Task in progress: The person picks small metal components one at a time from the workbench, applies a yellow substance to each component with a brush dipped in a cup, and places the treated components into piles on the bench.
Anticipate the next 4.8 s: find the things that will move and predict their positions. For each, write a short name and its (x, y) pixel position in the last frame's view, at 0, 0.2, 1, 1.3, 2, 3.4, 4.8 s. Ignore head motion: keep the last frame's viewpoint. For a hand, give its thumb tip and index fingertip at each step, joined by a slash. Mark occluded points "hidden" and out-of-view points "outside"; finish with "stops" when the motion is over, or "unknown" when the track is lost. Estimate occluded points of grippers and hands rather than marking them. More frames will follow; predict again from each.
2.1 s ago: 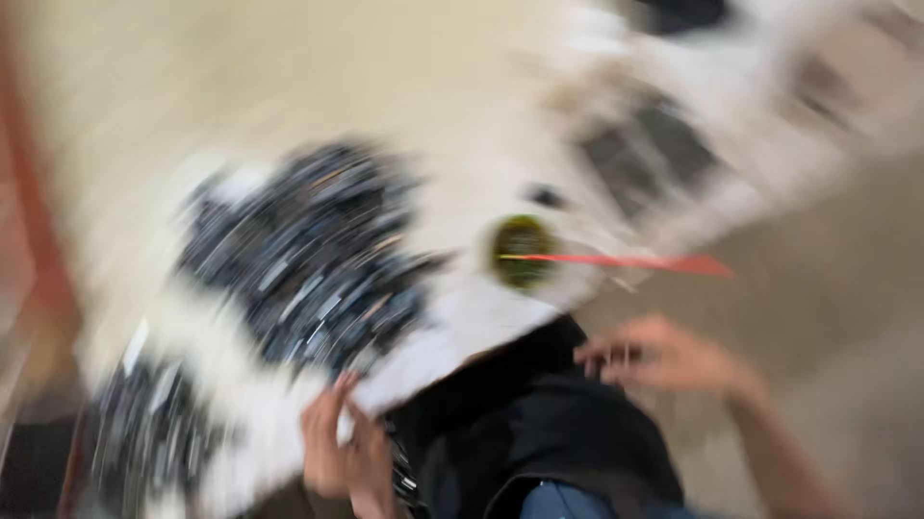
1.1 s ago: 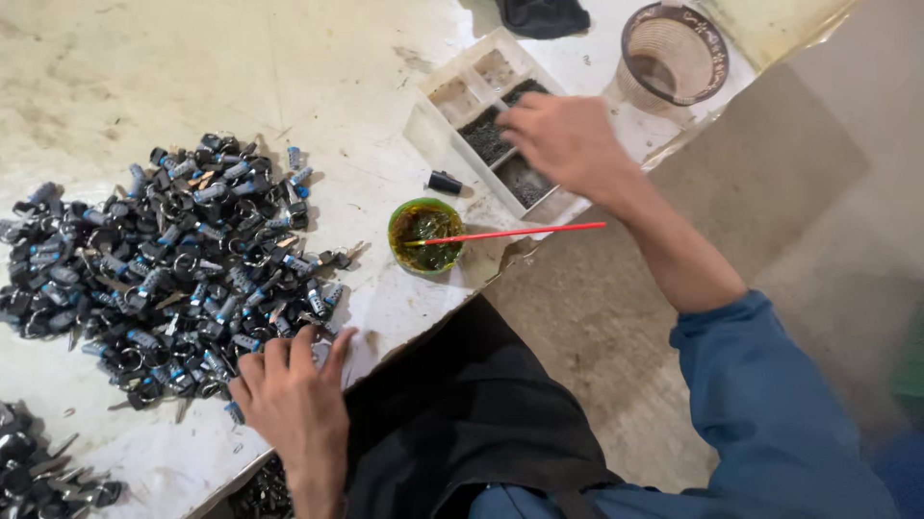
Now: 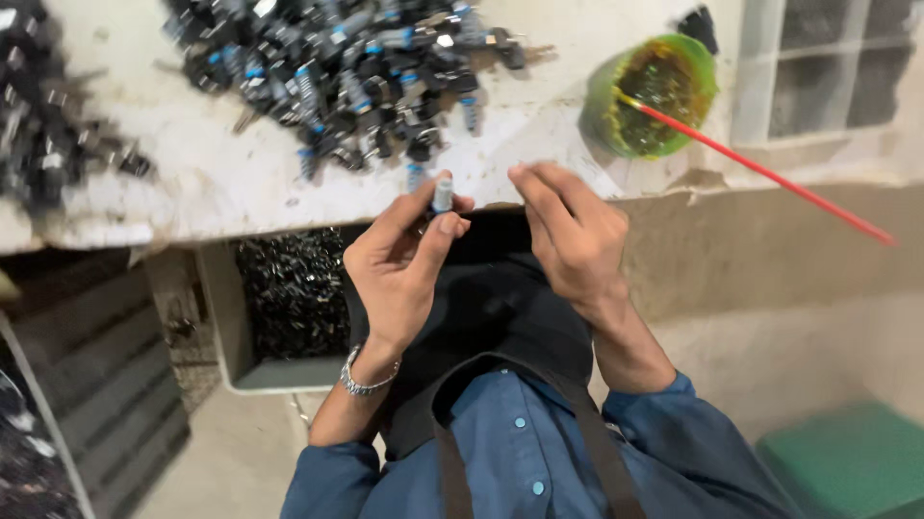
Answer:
red-handled brush: (754, 167) (754, 167) (754, 167) (754, 167) (754, 167) (697, 210) (751, 158)
lock cylinder with keys: (442, 196) (421, 204) (463, 210) (476, 213) (522, 232) (506, 218) hidden
lock cylinder with keys: (417, 173) (417, 173) (417, 173) (417, 173) (417, 173) (417, 173) (397, 251)
left hand: (446, 221)/(438, 180) (432, 224)/(414, 183) (466, 225)/(448, 198) (480, 228)/(465, 199) (514, 250)/(506, 223) (514, 238)/(497, 206) (426, 246)/(389, 231)
right hand: (537, 200)/(528, 179) (545, 183)/(520, 154) (546, 203)/(545, 178) (526, 221)/(532, 185) (550, 239)/(559, 229) (799, 235)/(750, 236) (552, 241)/(552, 234)

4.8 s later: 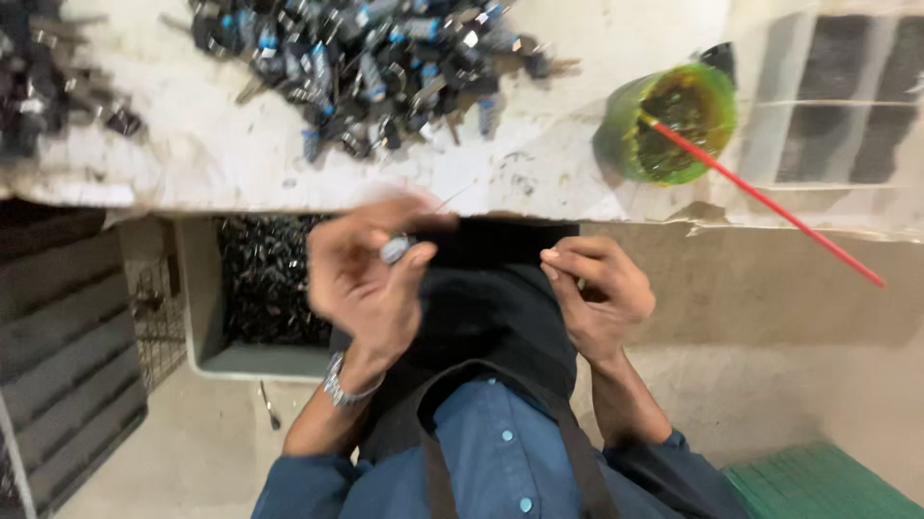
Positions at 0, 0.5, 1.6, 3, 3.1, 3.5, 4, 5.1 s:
red-handled brush: (762, 200) (762, 200) (684, 253) (762, 204) (762, 204) (762, 204) (762, 204) (729, 200)
lock cylinder with keys: (396, 249) (522, 250) (520, 234) hidden hidden hidden hidden hidden
lock cylinder with keys: (487, 114) (487, 114) (487, 114) (468, 204) (510, 225) (531, 258) (539, 268) (366, 233)
left hand: (425, 248)/(389, 228) (521, 269)/(516, 233) (521, 247)/(506, 220) (478, 212)/(472, 176) (507, 244)/(510, 204) (526, 269)/(520, 249) (530, 283)/(527, 255) (379, 251)/(361, 231)
right hand: (550, 258)/(552, 252) (538, 251)/(548, 241) (769, 276)/(731, 269) (554, 234)/(556, 225) (562, 240)/(568, 239) (545, 259)/(556, 247) (556, 260)/(573, 251) (789, 271)/(760, 236)

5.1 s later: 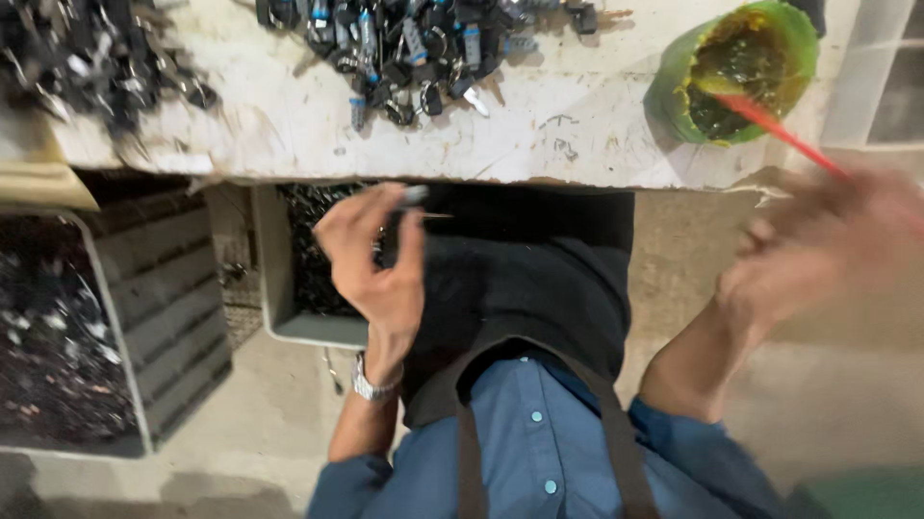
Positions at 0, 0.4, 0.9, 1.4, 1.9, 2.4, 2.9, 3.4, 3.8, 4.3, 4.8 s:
red-handled brush: (816, 156) (842, 162) (842, 162) (842, 162) (842, 162) (860, 192) (730, 228) (832, 164) (841, 173) stops
lock cylinder with keys: hidden hidden (419, 106) (574, 195) (574, 183) (539, 200) (553, 195) hidden hidden hidden hidden
lock cylinder with keys: hidden hidden hidden hidden hidden hidden hidden hidden hidden (506, 142) (513, 182)
left hand: (425, 214)/(407, 192) (492, 68)/(449, 27) (432, 97)/(406, 88) (554, 218)/(551, 171) (556, 220)/(558, 186) (532, 221)/(524, 189) (550, 217)/(537, 183) (412, 216)/(397, 191) (511, 69)/(506, 41) (498, 166)/(485, 116) (516, 204)/(498, 165)
right hand: (891, 239)/(856, 200) (639, 200)/(649, 181) (593, 200)/(616, 132) (594, 191)/(594, 182) (590, 195)/(599, 191) (893, 197)/(845, 183) (806, 245)/(746, 237) (828, 184)/(826, 169) (629, 201)/(635, 185) (605, 168)/(612, 154) (586, 203)/(589, 168)

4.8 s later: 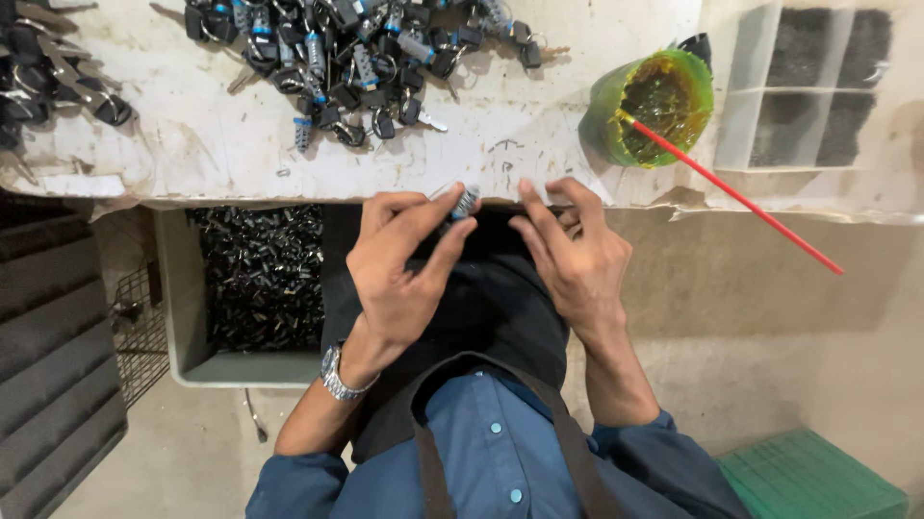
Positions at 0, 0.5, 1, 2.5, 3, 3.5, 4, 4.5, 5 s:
red-handled brush: (729, 192) (729, 192) (729, 192) (729, 192) (729, 192) (729, 192) (729, 192) (750, 214) (652, 240)
lock cylinder with keys: (465, 202) (519, 246) (523, 250) hidden hidden hidden hidden hidden hidden
lock cylinder with keys: hidden hidden hidden hidden (332, 82) (521, 243) (523, 241) (510, 227) (511, 216)
left hand: (468, 223)/(452, 186) (516, 262)/(507, 235) (512, 268)/(508, 241) (379, 214)/(356, 187) (358, 100)/(323, 84) (523, 258)/(513, 229) (516, 257)/(511, 238) (499, 248)/(499, 212) (507, 237)/(497, 204)
right hand: (525, 221)/(529, 190) (537, 246)/(545, 237) (546, 238)/(565, 235) (673, 197)/(666, 188) (513, 228)/(539, 158) (550, 249)/(559, 241) (535, 247)/(549, 239) (807, 260)/(779, 229) (735, 266)/(698, 262)

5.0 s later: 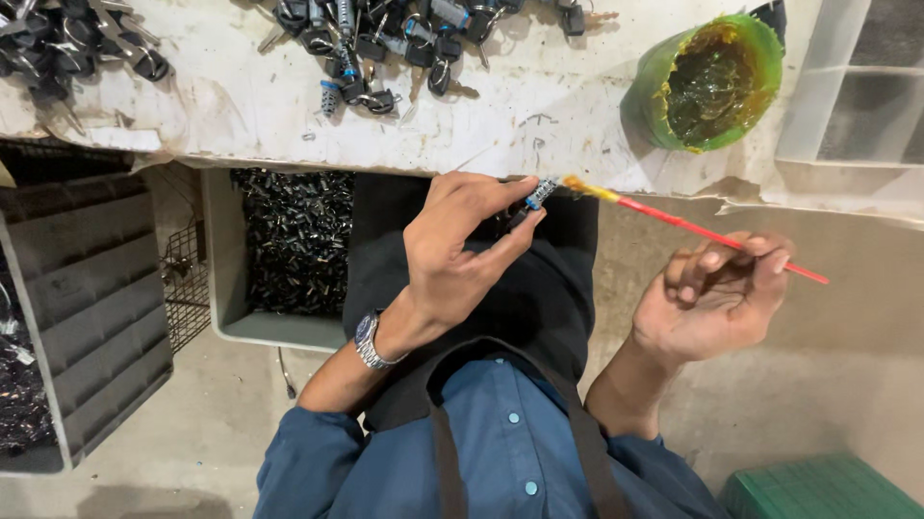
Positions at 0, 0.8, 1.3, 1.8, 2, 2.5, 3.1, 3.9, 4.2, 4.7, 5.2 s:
red-handled brush: (696, 229) (755, 162) (787, 186) stops
lock cylinder with keys: hidden hidden (372, 104) (334, 128) (496, 201) (548, 222) (555, 226) (480, 178) (520, 196) (530, 212) (550, 232)
left hand: (534, 216)/(525, 178) (365, 201)/(343, 168) (396, 139)/(372, 121) (339, 127)/(320, 93) (492, 222)/(482, 184) (530, 234)/(530, 218) (536, 234)/(542, 221) (481, 197)/(469, 163) (515, 218)/(506, 183) (526, 232)/(519, 199) (537, 251)/(539, 226)
right hand: (790, 266)/(746, 258) (779, 219)/(770, 189) (522, 212)/(533, 168) (585, 174)/(596, 165) (577, 218)/(581, 215) (556, 227)/(573, 222) (561, 234)/(581, 230) (597, 188)/(601, 172) (555, 204)/(570, 171) (577, 210)/(591, 203) (565, 230)/(579, 227)

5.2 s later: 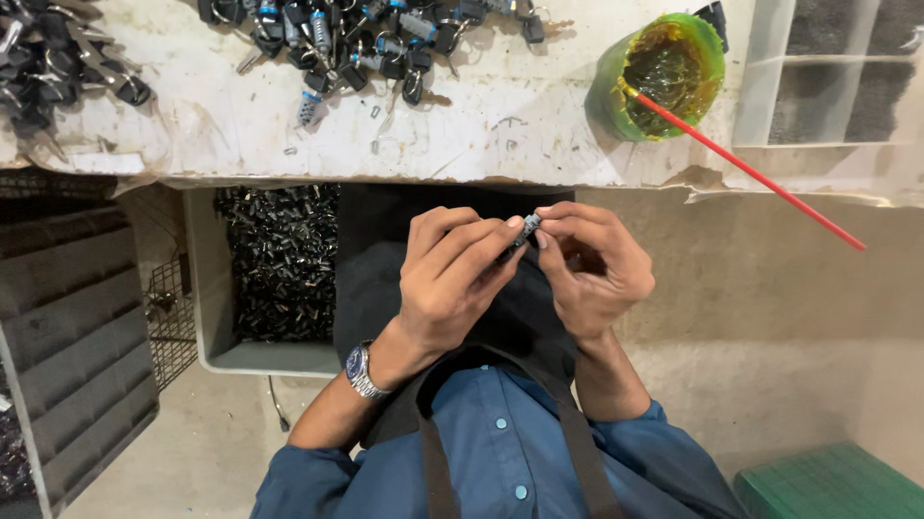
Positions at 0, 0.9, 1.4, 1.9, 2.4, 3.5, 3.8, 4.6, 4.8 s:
red-handled brush: (742, 166) (742, 166) (742, 166) (743, 166) (652, 231) (748, 161) stops
lock cylinder with keys: (527, 228) (491, 188) (525, 221) (504, 208) (501, 202) hidden hidden hidden hidden
lock cylinder with keys: (308, 107) (308, 107) (308, 107) (308, 107) (308, 107) (281, 133) (311, 173) (509, 211) (514, 209)
left hand: (516, 247)/(515, 220) (489, 208)/(479, 177) (519, 238)/(511, 213) (503, 228)/(491, 197) (504, 223)/(490, 190) (292, 155)/(267, 144) (319, 190)/(318, 152) (504, 231)/(497, 194) (500, 232)/(499, 201)
right hand: (542, 227)/(555, 222) (542, 199)/(548, 184) (540, 224)/(553, 217) (770, 200)/(755, 176) (717, 256)/(695, 244) (500, 199)/(517, 147) (537, 170)/(544, 157) (527, 212)/(539, 203) (528, 215)/(539, 209)

